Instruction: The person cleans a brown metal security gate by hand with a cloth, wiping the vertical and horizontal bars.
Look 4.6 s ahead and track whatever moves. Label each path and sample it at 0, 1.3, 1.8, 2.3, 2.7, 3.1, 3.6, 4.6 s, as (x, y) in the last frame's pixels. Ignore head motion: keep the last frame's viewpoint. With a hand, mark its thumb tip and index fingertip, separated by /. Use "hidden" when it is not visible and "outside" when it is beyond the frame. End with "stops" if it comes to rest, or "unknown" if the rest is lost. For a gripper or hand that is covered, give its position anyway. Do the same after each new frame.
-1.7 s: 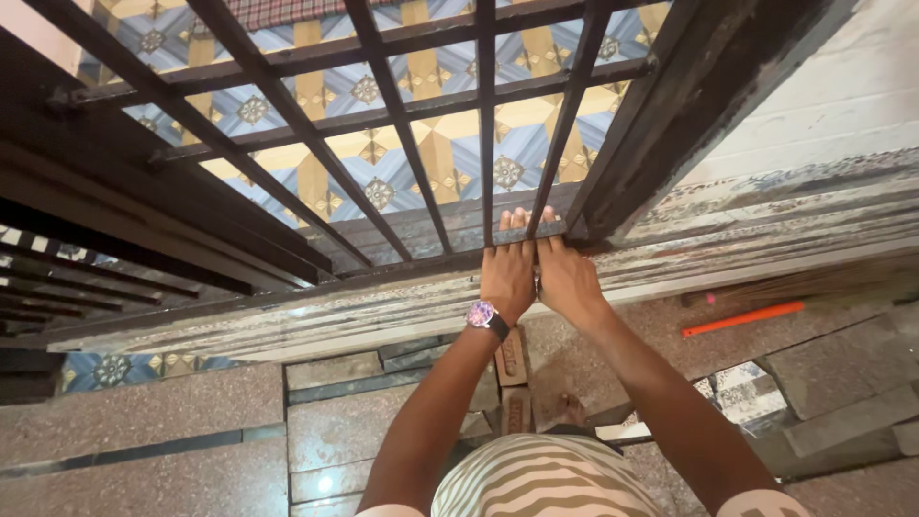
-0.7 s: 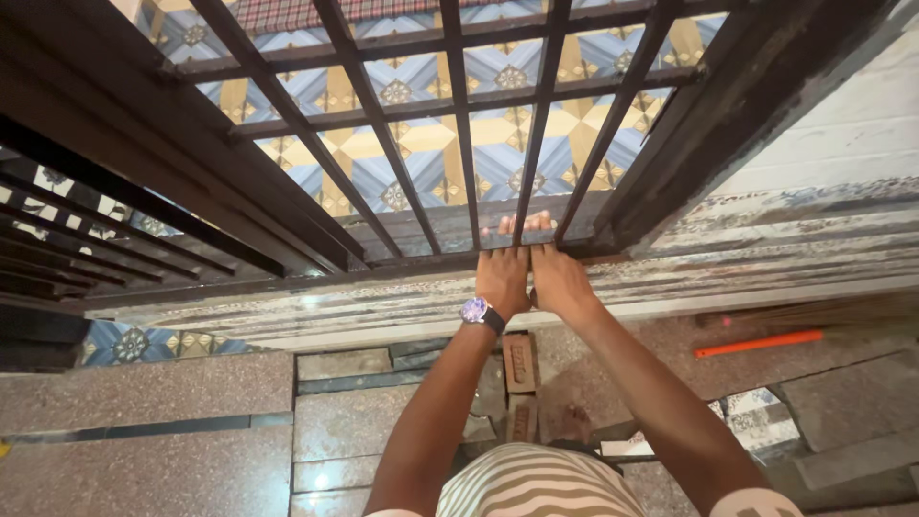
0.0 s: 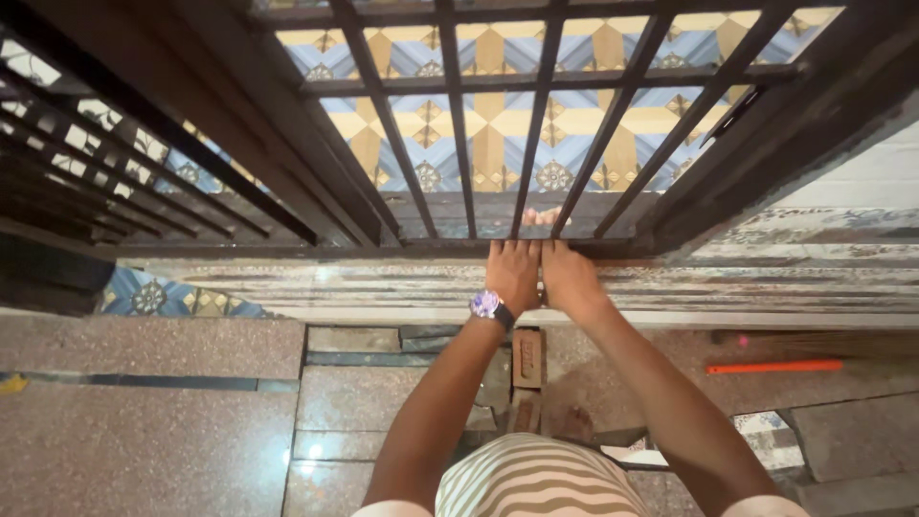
small beige cloth: hidden hidden hidden hidden (527, 261) (438, 265) (470, 223) (468, 223)
left hand: (545, 280)/(537, 215) (540, 281)/(525, 222) (525, 281)/(515, 237) (531, 293)/(509, 236) (510, 262)/(516, 240) (457, 271)/(450, 280) (480, 253)/(473, 225) (472, 255)/(469, 216)
right hand: (548, 280)/(547, 229) (547, 270)/(538, 226) (548, 287)/(523, 237) (531, 268)/(519, 233) (554, 288)/(530, 238) (551, 281)/(564, 228) (551, 301)/(553, 237) (750, 508)/(738, 459)

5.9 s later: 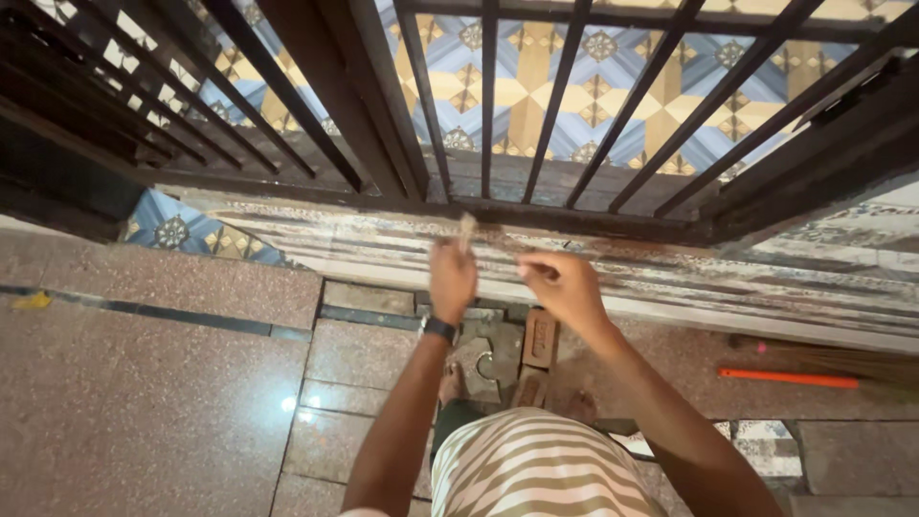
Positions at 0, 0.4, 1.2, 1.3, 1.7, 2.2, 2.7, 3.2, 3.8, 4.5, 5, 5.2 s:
small beige cloth: (467, 231) (531, 245) (571, 219) (605, 235) (585, 223) (587, 222) (552, 215) (527, 212) (508, 210) (539, 207) (521, 216) (489, 203)
left hand: (469, 251)/(465, 238) (526, 257)/(524, 249) (345, 125)/(352, 143) (342, 124)/(348, 144) (338, 122)/(346, 142) (341, 119)/(348, 146) (340, 120)/(346, 147) (340, 122)/(348, 144) (346, 118)/(358, 137) (391, 125)/(400, 146) stops
right hand: (519, 270)/(518, 257) (537, 257)/(531, 254) (566, 223)/(577, 221) (588, 233)/(600, 231) (581, 226)/(594, 220) (578, 227)/(591, 219) (546, 222)/(556, 214) (523, 220)/(532, 212) (504, 211)/(516, 204) (529, 208)/(538, 206) (506, 218)/(514, 213) (483, 201)/(488, 200)

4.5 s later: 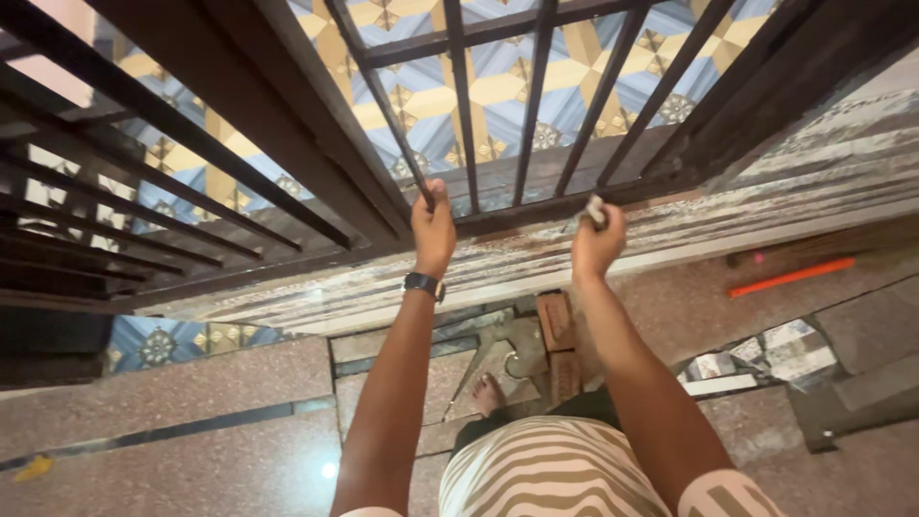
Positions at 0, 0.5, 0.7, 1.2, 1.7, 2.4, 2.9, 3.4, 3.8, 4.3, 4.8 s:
small beige cloth: (596, 211) (578, 225) (539, 222) (543, 222) (557, 220) (520, 221) (472, 235) (437, 245) (401, 249) (409, 250) (381, 252)
left hand: (439, 182)/(448, 199) (434, 185)/(445, 198) (436, 187)/(449, 195) (436, 188)/(451, 195) (446, 184)/(459, 198) (431, 228)/(418, 209) (151, 243)/(79, 247) (148, 212)/(166, 227) (156, 212)/(176, 225) (166, 214)/(184, 223) (173, 210)/(190, 218)
right hand: (586, 214)/(594, 210) (563, 232)/(571, 224) (532, 223)/(537, 220) (537, 226)/(546, 219) (540, 227)/(547, 219) (510, 227)/(519, 224) (459, 241)/(466, 235) (432, 244)/(439, 242) (396, 248)/(401, 247) (403, 253)/(410, 248) (377, 257)/(380, 248)

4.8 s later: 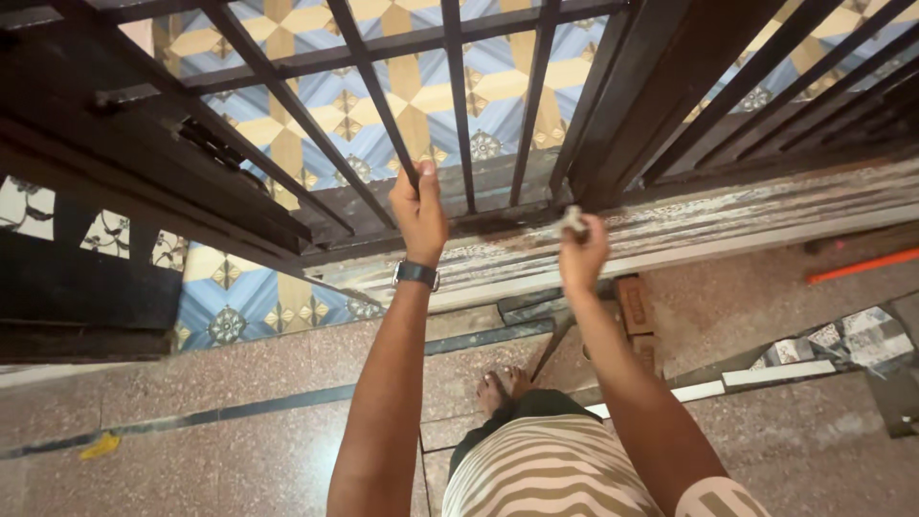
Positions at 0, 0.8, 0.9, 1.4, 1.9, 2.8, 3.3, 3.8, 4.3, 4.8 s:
small beige cloth: (572, 221) (528, 229) (557, 222) (489, 232) (493, 227) (456, 236) (408, 257) (446, 248) (381, 261) (402, 254)
left hand: (426, 164)/(434, 173) (422, 163)/(430, 167) (420, 162)/(429, 168) (427, 167)/(437, 173) (419, 171)/(429, 178) (324, 253)/(307, 234) (222, 215)/(240, 194) (230, 214)/(254, 208) (234, 213)/(258, 206) (235, 214)/(250, 197)
right hand: (565, 226)/(572, 216) (523, 232)/(529, 226) (554, 227)/(559, 218) (482, 233)/(488, 229) (489, 234)/(493, 228) (447, 241)/(452, 237) (407, 263)/(414, 252) (441, 252)/(446, 250) (380, 271)/(382, 263) (400, 254)/(405, 251)

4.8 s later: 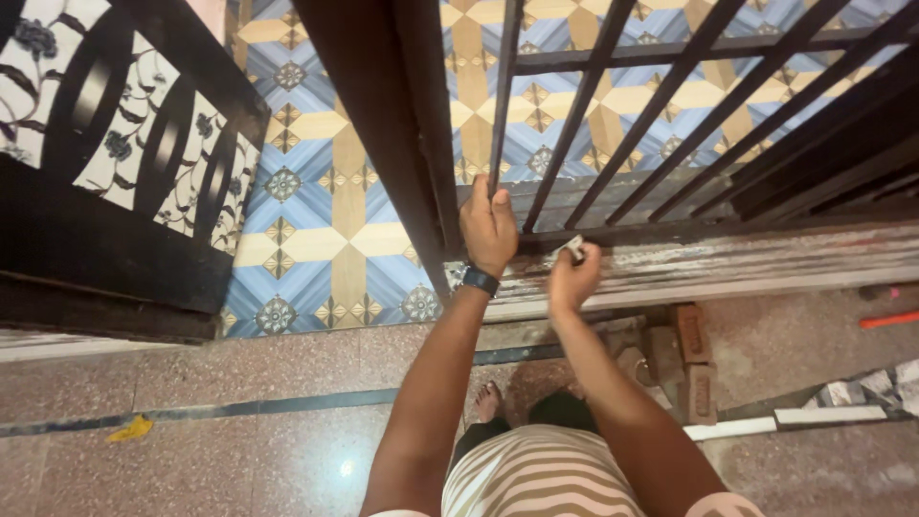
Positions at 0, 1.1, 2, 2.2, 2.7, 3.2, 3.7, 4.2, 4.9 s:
small beige cloth: (570, 250) (509, 251) (461, 279) (460, 270) (462, 265) (467, 257) (463, 251) (452, 251) (457, 231)
left hand: (503, 187)/(495, 174) (463, 311)/(466, 307) (454, 283)/(456, 280) (451, 270)/(452, 277) (459, 261)/(455, 261) (457, 253)/(457, 258) (459, 252)/(458, 254) (445, 248)/(446, 249) (456, 230)/(451, 233)
right hand: (567, 249)/(574, 247) (499, 258)/(505, 253) (479, 289)/(477, 274) (524, 253)/(528, 241) (541, 201)/(534, 179) (534, 190)/(535, 212) (524, 194)/(536, 216) stops

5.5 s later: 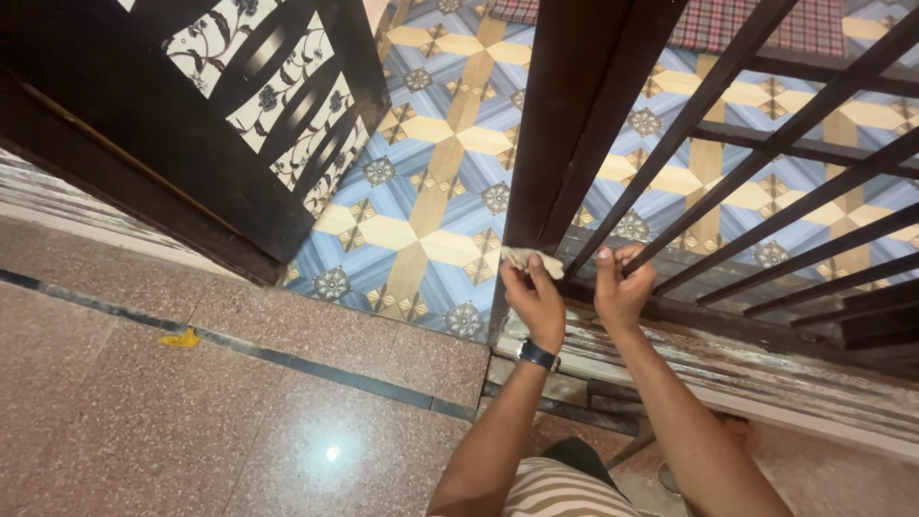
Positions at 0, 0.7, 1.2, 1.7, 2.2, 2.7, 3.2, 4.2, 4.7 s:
small beige cloth: (533, 261) (545, 224) (544, 204) (546, 184) (565, 160) (563, 151) (556, 167) (562, 130) (559, 106)
left hand: (534, 256)/(528, 253) (538, 238)/(545, 228) (547, 217)/(554, 209) (545, 204)/(558, 194) (555, 197)/(572, 174) (549, 188)/(565, 165) (541, 192)/(555, 175) (603, 172)/(579, 141) (618, 163)/(595, 102)

